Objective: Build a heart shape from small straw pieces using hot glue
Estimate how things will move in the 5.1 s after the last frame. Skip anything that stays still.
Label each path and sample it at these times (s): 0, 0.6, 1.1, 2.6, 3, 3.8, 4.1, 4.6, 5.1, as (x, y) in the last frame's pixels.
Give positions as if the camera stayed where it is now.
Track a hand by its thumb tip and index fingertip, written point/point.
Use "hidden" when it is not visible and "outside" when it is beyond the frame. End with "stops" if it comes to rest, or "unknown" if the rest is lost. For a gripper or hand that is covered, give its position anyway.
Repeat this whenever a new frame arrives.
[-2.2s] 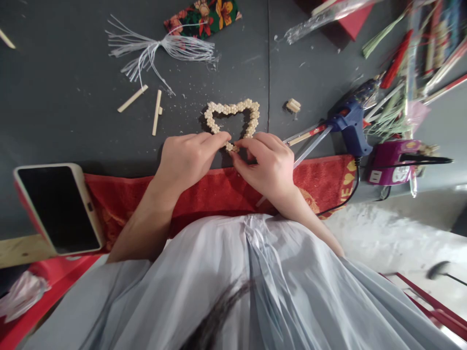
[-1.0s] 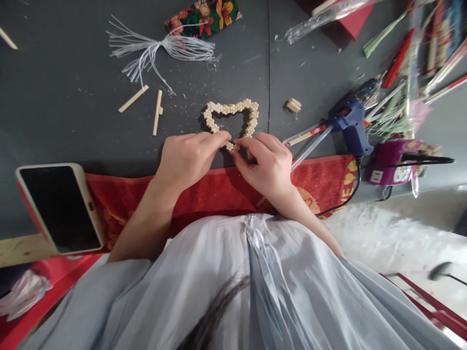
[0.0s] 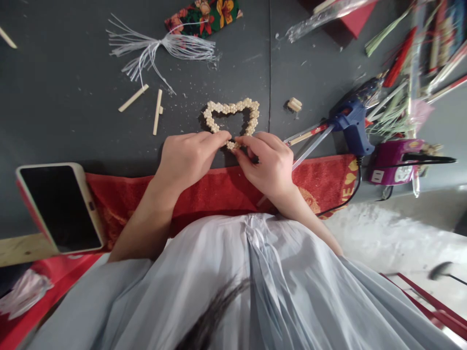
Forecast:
small bundle of straw pieces: (231, 145) (231, 146) (231, 146) (231, 146) (231, 146) (236, 150) (244, 155) (253, 165) (253, 172)
left hand: (218, 144)/(228, 138) (219, 143)/(228, 137) (218, 144)/(228, 138) (218, 144)/(228, 138) (217, 144)/(228, 138) (218, 145)/(228, 134) (227, 152)/(234, 139) (252, 174)/(254, 161) (252, 177)/(248, 174)
right hand: (238, 146)/(234, 144) (238, 146)/(234, 144) (237, 147)/(235, 146) (238, 147)/(237, 150) (239, 148)/(237, 150) (239, 152)/(241, 150) (244, 162)/(251, 156) (252, 176)/(257, 174) (328, 149)/(327, 146)

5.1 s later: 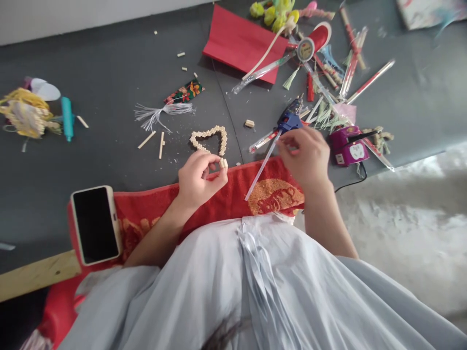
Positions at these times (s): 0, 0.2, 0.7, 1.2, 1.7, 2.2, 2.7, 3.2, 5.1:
blue hot glue gun: (290, 121) (293, 124) (291, 120) (287, 131) (279, 150) (275, 155) (276, 155) (275, 155) hidden
small bundle of straw pieces: (224, 163) (226, 164) (233, 167) (229, 161) (228, 159) stops
left hand: (224, 166)/(222, 166) (226, 167)/(225, 167) (234, 171)/(233, 169) (232, 167)/(228, 162) (231, 165)/(227, 159) stops
right hand: (275, 143)/(278, 143) (290, 138)/(307, 128) (289, 133)/(298, 126) unknown

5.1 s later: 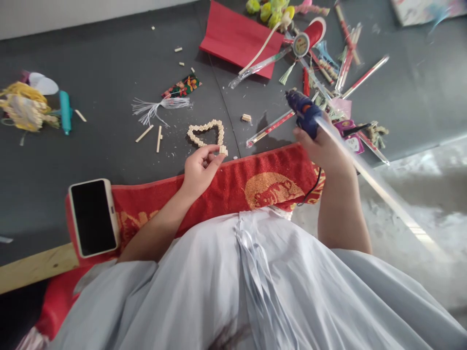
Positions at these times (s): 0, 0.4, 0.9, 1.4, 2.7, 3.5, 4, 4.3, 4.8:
small bundle of straw pieces: (223, 150) (223, 149) (223, 150) (219, 150) (212, 152) stops
left hand: (227, 154)/(222, 151) (227, 153)/(223, 150) (229, 151)/(220, 153) (197, 156)/(204, 146) (200, 154)/(208, 147) stops

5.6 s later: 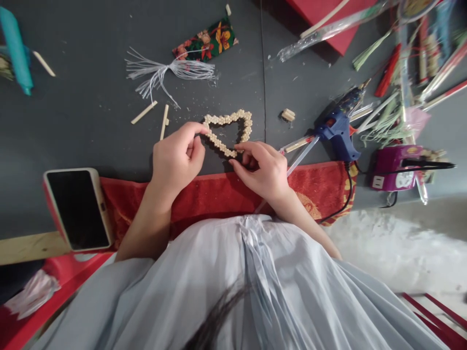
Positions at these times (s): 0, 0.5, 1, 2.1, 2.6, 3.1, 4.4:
left hand: (196, 139)/(207, 134) (200, 149)/(213, 145) (208, 153)/(217, 147) (213, 154)/(225, 140) (215, 152)/(224, 143) stops

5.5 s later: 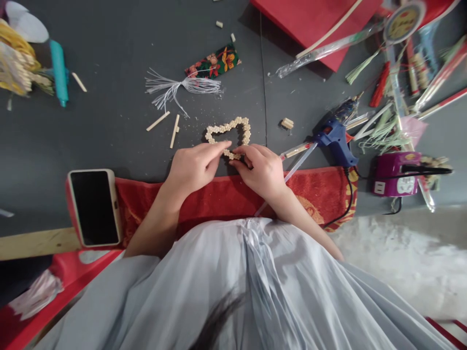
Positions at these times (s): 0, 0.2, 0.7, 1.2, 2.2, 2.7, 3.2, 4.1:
left hand: (217, 153)/(227, 142) (208, 142)/(213, 136) (198, 139)/(198, 126) (198, 139)/(200, 125) (224, 160)/(229, 150) (227, 159)/(230, 151) (228, 159)/(231, 151) (233, 158)/(233, 160)
right hand: (233, 159)/(232, 155) (234, 161)/(234, 152) (262, 137)/(255, 115) (253, 135)/(255, 116) (239, 160)/(234, 155) (238, 159)/(235, 157) (250, 156)/(235, 148) (250, 150)/(241, 155)

